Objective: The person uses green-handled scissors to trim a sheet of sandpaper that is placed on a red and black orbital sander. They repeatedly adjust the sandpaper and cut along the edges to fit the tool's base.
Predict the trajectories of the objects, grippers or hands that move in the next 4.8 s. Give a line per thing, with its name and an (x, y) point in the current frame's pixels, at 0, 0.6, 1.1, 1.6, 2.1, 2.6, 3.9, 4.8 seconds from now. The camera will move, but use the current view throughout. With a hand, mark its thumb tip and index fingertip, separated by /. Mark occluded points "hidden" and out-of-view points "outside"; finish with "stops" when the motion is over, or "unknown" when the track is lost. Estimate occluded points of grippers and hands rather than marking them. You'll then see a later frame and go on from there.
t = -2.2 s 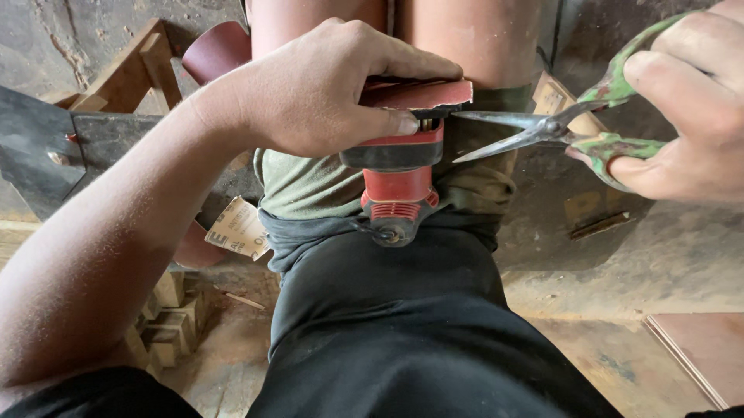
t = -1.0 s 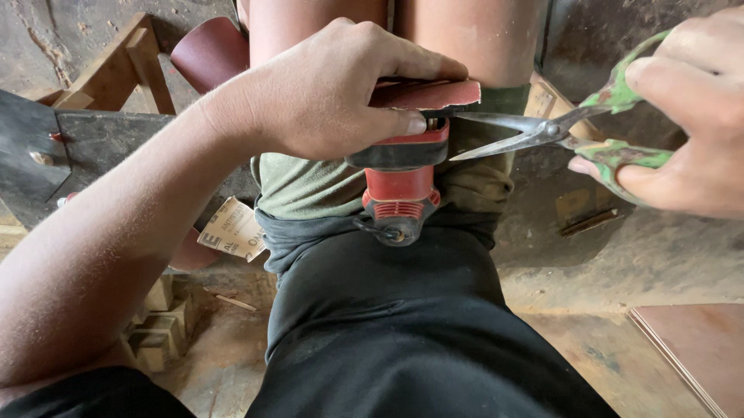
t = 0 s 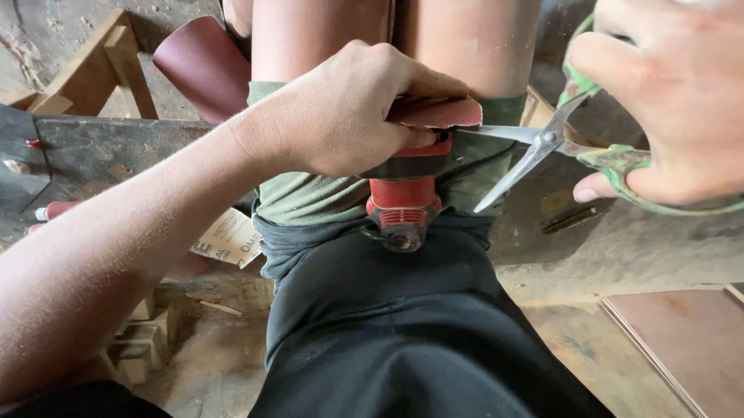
green-handled scissors: (549, 138) (543, 135) (525, 117) (520, 104) (514, 92) (526, 92) (451, 191) (448, 184)
red and black orbital sander: (403, 178) (394, 170) (396, 163) (409, 164) (428, 149) (430, 168) (358, 127) (323, 124)
sandpaper sheet with printed backing: (436, 111) (431, 102) (428, 97) (433, 97) (437, 83) (432, 84) (448, 71) (414, 75)
left hand: (426, 126)/(466, 99) (426, 138)/(460, 99) (424, 141)/(459, 92) (429, 129)/(466, 70) (429, 131)/(463, 46) (397, 160)/(406, 19) (347, 137)/(353, 24) (325, 201)/(276, 180)
right hand: (589, 188)/(592, 86) (604, 198)/(598, 69) (557, 135)/(543, 49) (545, 97)/(530, 32) (539, 89)/(527, 11) (554, 55)/outside (414, 226)/(489, 166) (471, 181)/(480, 147)

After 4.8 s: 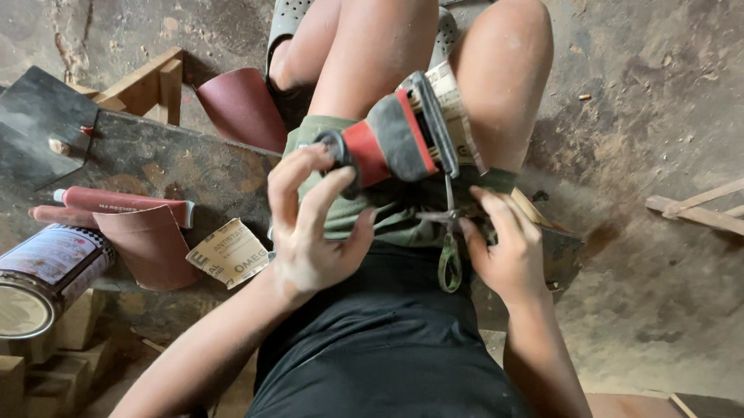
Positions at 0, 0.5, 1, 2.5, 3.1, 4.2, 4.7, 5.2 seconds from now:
green-handled scissors: (451, 217) (443, 212) (445, 218) (481, 209) (491, 223) (491, 205) (489, 216) (497, 224)
red and black orbital sander: (384, 139) (365, 126) (365, 126) (410, 125) (414, 122) (414, 121) (405, 140) (409, 151)
sandpaper sheet with printed backing: (456, 116) (435, 102) (435, 102) (463, 87) (464, 87) (465, 93) (456, 92) (455, 103)
left hand: (359, 207)/(338, 175) (403, 235)/(360, 158) (380, 188)/(307, 80) (416, 163)/(388, 90) (418, 159)/(388, 92) (424, 150)/(392, 83) (412, 184)/(373, 87) (394, 191)/(392, 102)
right hand: (469, 218)/(480, 190) (453, 214)/(463, 194) (456, 228)/(462, 209) (482, 218)/(496, 215) (485, 233)/(497, 233) (488, 216)/(496, 216) (492, 224)/(498, 225) (504, 237)/(507, 237)

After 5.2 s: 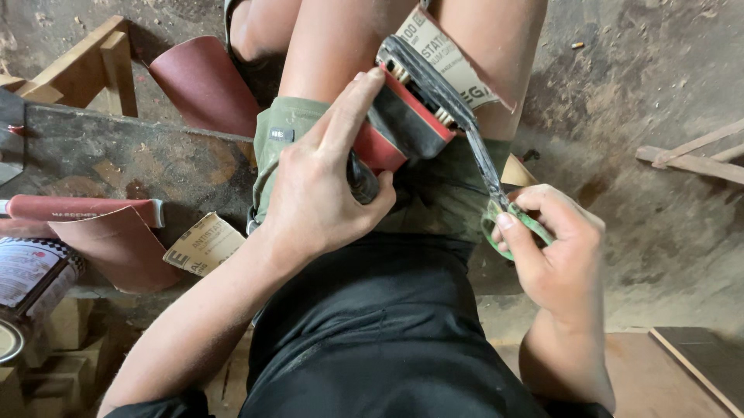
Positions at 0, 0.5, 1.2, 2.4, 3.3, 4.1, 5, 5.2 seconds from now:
green-handled scissors: (500, 200) (519, 194) (507, 199) (513, 193) (515, 182) (500, 201) (467, 225) (469, 217)
red and black orbital sander: (398, 125) (402, 130) (405, 131) (409, 135) (410, 130) (380, 153) (362, 184) (359, 182)
sandpaper sheet with printed backing: (451, 64) (447, 68) (440, 66) (443, 75) (444, 49) (418, 80) (388, 122) (384, 112)
left hand: (383, 174)/(373, 68) (385, 179)/(386, 69) (381, 185)/(394, 79) (384, 185)/(397, 89) (399, 194)/(396, 87) (385, 142)/(343, 41) (355, 183)/(316, 79) (354, 174)/(310, 76)
right hand: (508, 213)/(511, 213) (532, 210)/(532, 204) (536, 206)/(494, 198) (519, 210)/(491, 208) (521, 205)/(519, 176) (512, 227)/(522, 180) (471, 241)/(484, 195) (473, 232)/(486, 188)

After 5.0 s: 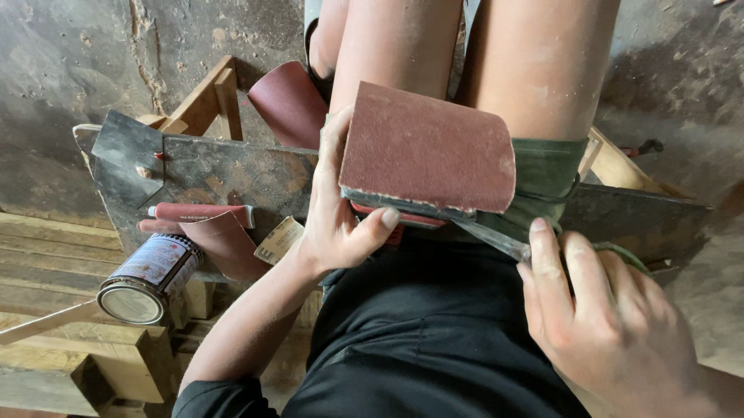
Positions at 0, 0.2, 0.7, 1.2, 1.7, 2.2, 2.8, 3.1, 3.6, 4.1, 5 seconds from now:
green-handled scissors: (523, 252) (524, 244) (512, 241) (552, 194) (593, 209) (638, 231) (606, 221) (606, 213) (661, 225) (638, 228) (624, 225)
red and black orbital sander: (401, 211) (400, 209) (396, 205) (456, 142) (474, 154) (483, 190) (489, 194) (486, 205) (483, 194) (482, 203) (479, 204)
sandpaper sheet with printed backing: (428, 149) (424, 138) (418, 130) (477, 47) (510, 51) (525, 104) (515, 116) (515, 115) (513, 106) (511, 116) (516, 115)
left hand: (393, 211)/(358, 112) (392, 202)/(354, 109) (394, 194)/(353, 104) (470, 138)/(427, 53) (480, 143)/(453, 66) (482, 179)/(469, 119) (494, 191)/(459, 116) (493, 199)/(467, 123) (483, 184)/(465, 122) (481, 198)/(463, 126) (474, 202)/(467, 107)
right hand: (528, 269)/(543, 221) (530, 261)/(544, 213) (520, 251)/(513, 213) (550, 224)/(550, 187) (587, 237)/(591, 205) (652, 262)/(660, 218) (622, 260)/(629, 210) (648, 245)/(636, 201) (676, 253)/(684, 211) (645, 250)/(652, 213) (633, 245)/(626, 207)

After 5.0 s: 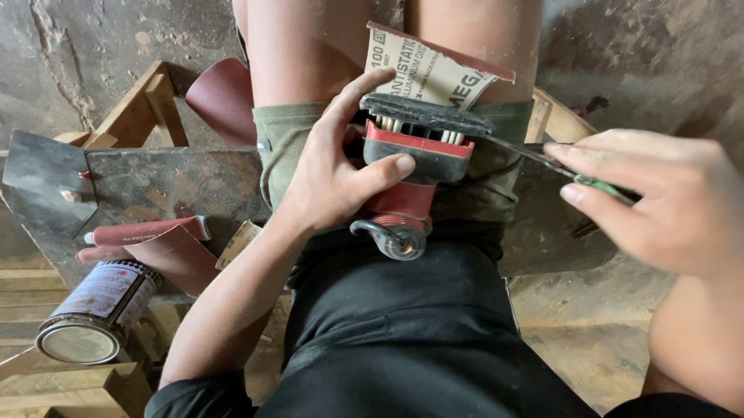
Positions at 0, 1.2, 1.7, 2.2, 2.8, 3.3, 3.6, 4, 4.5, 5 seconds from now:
green-handled scissors: (558, 168) (559, 186) (548, 187) (548, 188) (564, 192) (564, 174) (562, 175) (558, 170) (559, 182) (548, 175)
sandpaper sheet with printed backing: (434, 69) (442, 72) (443, 65) (445, 65) (443, 71) (442, 68) (440, 66) (439, 63) (442, 81) (437, 77)
left hand: (405, 166)/(387, 69) (412, 167)/(393, 61) (413, 164)/(393, 59) (415, 164)/(394, 56) (410, 177)/(386, 53) (416, 177)/(386, 52) (416, 175)/(385, 56) (413, 175)/(378, 54) (412, 192)/(379, 71) (417, 193)/(380, 84)
right hand: (569, 187)/(557, 150) (568, 199)/(556, 173) (570, 196)/(540, 195) (572, 197)/(541, 192) (596, 200)/(559, 208) (605, 188)/(566, 175) (593, 182)/(553, 182) (582, 186)/(557, 163) (567, 200)/(540, 168) (570, 191)/(538, 172)

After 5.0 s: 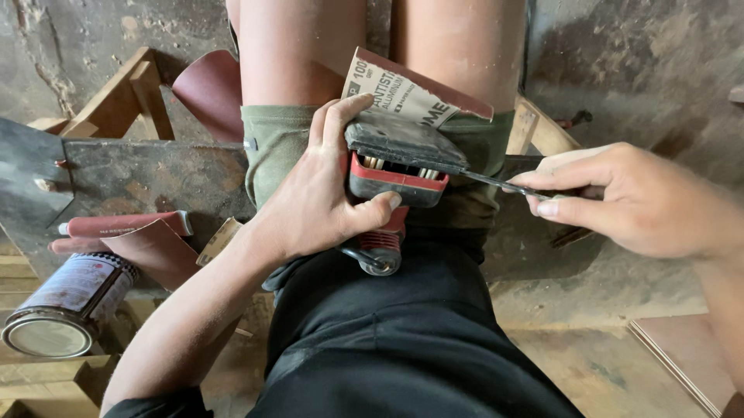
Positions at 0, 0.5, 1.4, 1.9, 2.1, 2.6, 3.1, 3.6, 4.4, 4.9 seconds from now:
green-handled scissors: (517, 189) (510, 187) (525, 195) (501, 182) (493, 183) (487, 173) (482, 167) (472, 164) (481, 125) (493, 180)
red and black orbital sander: (393, 189) (393, 187) (390, 186) (389, 181) (387, 181) (386, 179) (380, 176) (385, 169) (386, 147) (393, 168)
sandpaper sheet with printed backing: (413, 91) (415, 91) (414, 93) (415, 84) (416, 86) (411, 85) (400, 81) (398, 83) (397, 55) (406, 85)
left hand: (390, 201)/(357, 93) (389, 197)/(356, 93) (384, 195)/(362, 97) (384, 191)/(357, 87) (384, 190)/(359, 84) (356, 156)/(337, 54) (405, 220)/(404, 145) (413, 220)/(416, 140) (411, 201)/(416, 116) (406, 220)/(413, 144)
right hand: (536, 206)/(508, 185) (516, 202)/(497, 187) (586, 201)/(532, 183) (505, 185)/(508, 182) (497, 183)/(501, 177) (491, 173)/(496, 158) (487, 167)/(493, 148) (475, 162)/(480, 143) (494, 138)/(500, 104) (524, 205)/(510, 166)

